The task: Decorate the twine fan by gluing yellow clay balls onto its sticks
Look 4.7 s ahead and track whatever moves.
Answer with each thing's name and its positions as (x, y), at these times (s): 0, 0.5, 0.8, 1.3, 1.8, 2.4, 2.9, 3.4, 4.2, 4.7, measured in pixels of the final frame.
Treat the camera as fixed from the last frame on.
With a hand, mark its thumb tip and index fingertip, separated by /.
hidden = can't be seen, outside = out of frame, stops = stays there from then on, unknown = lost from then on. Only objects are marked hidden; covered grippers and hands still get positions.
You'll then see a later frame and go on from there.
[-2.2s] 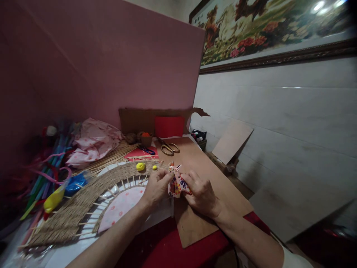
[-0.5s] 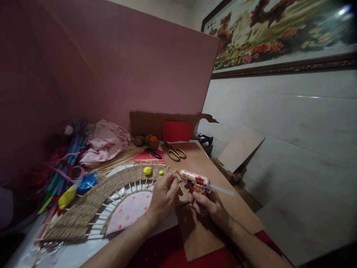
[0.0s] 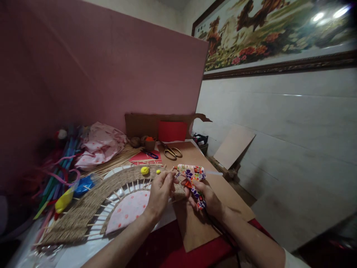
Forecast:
floral-patterned hot glue gun: (191, 179) (183, 177) (180, 175) (183, 178) (184, 177) stops
left hand: (174, 173)/(178, 176) (175, 170)/(175, 175) (175, 172)/(171, 169) (179, 172)/(177, 171) (181, 172)/(180, 171) (181, 171)/(180, 173) (182, 171)/(180, 174) (183, 171)/(181, 173) (182, 172)/(180, 178) (181, 176)/(181, 177)
right hand: (193, 179)/(184, 187) (181, 177)/(178, 184) (181, 171)/(174, 186) (183, 173)/(175, 189) (187, 173)/(172, 186) (187, 176)/(174, 191) (186, 177)/(177, 182) (186, 177)/(177, 182) (183, 178)/(176, 198) (184, 178)/(174, 188)

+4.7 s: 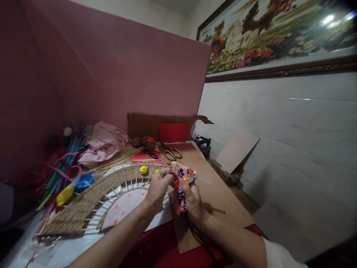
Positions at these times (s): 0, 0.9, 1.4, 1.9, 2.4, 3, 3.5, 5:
floral-patterned hot glue gun: (183, 177) (182, 177) (184, 177) (184, 177) (183, 178) (184, 174) (184, 173) (188, 171)
left hand: (178, 176)/(178, 177) (177, 175)/(177, 179) (179, 173)/(178, 178) (180, 174)/(179, 176) (177, 175)/(178, 178) (185, 179)/(182, 178) (189, 184)/(191, 193) (188, 189)/(187, 198)
right hand: (181, 179)/(171, 188) (180, 179)/(171, 189) (182, 178)/(175, 199) (183, 178)/(174, 198) (180, 179)/(170, 190) (179, 178)/(177, 189) (178, 183)/(181, 186) (181, 183)/(183, 181)

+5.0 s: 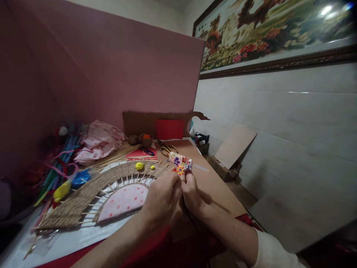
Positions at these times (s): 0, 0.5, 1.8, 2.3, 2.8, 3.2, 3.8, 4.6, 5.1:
floral-patterned hot glue gun: (180, 165) (177, 169) (172, 177) (179, 171) (181, 171) (182, 171) (179, 170) (182, 169) (177, 172)
left hand: (178, 181)/(178, 190) outside (170, 173)/(167, 179) (174, 178)/(173, 182) (169, 175)/(170, 182) (160, 167)/(160, 171) (174, 179)/(172, 185) (163, 168)/(161, 171) (171, 176)/(168, 185)
right hand: (174, 177)/(176, 175) (176, 170)/(174, 172) (175, 168)/(171, 191) (182, 166)/(169, 183) (184, 164)/(169, 173) (184, 164)/(168, 173) (182, 167)/(169, 172) (188, 163)/(171, 167) (181, 169)/(169, 176)

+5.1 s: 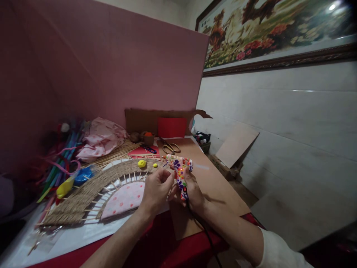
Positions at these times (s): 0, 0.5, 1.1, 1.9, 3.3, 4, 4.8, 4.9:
left hand: (175, 174)/(171, 183) (171, 171)/(171, 177) (166, 170)/(171, 175) (154, 162)/(157, 177) (171, 173)/(172, 180) (174, 171)/(173, 179) (185, 185)/(176, 172) (185, 184)/(175, 168)
right hand: (185, 167)/(172, 174) (189, 163)/(171, 168) (191, 162)/(171, 166) (193, 159)/(173, 165) (186, 164)/(170, 189) (193, 160)/(171, 165) (174, 178)/(186, 155) (175, 176)/(190, 155)

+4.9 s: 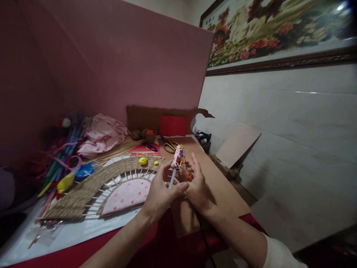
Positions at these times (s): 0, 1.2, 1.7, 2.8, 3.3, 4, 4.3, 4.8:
floral-patterned hot glue gun: (181, 163) (174, 170) (172, 168) (177, 166) (178, 165) (173, 161) (176, 165) (174, 164)
left hand: (188, 182)/(177, 166) (176, 172)/(177, 179) (167, 167)/(164, 161) (176, 168)/(176, 173) (176, 169)/(176, 171) (174, 170)/(176, 172) (172, 168)/(176, 171) (171, 171)/(176, 175)
right hand: (176, 175)/(192, 153) (175, 169)/(178, 178) (172, 176)/(175, 175) (171, 179)/(176, 176) (172, 179)/(177, 175) (171, 180)/(177, 177) (172, 177)/(176, 174) (173, 177)/(176, 174)

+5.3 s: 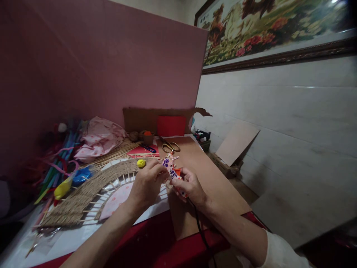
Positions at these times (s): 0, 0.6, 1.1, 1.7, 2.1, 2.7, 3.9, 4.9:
floral-patterned hot glue gun: (170, 167) (170, 168) (167, 170) (164, 172) (164, 171) (163, 174) (162, 175) (161, 176)
left hand: (165, 171)/(167, 175) (164, 168)/(165, 172) (164, 169)/(164, 167) (167, 170)/(163, 174) (169, 173)/(167, 171) (166, 167)/(157, 178) (158, 165)/(152, 181) (157, 165)/(154, 180)
right hand: (172, 180)/(174, 176) (172, 180)/(175, 178) (171, 180)/(171, 177) (169, 186)/(167, 178) stops

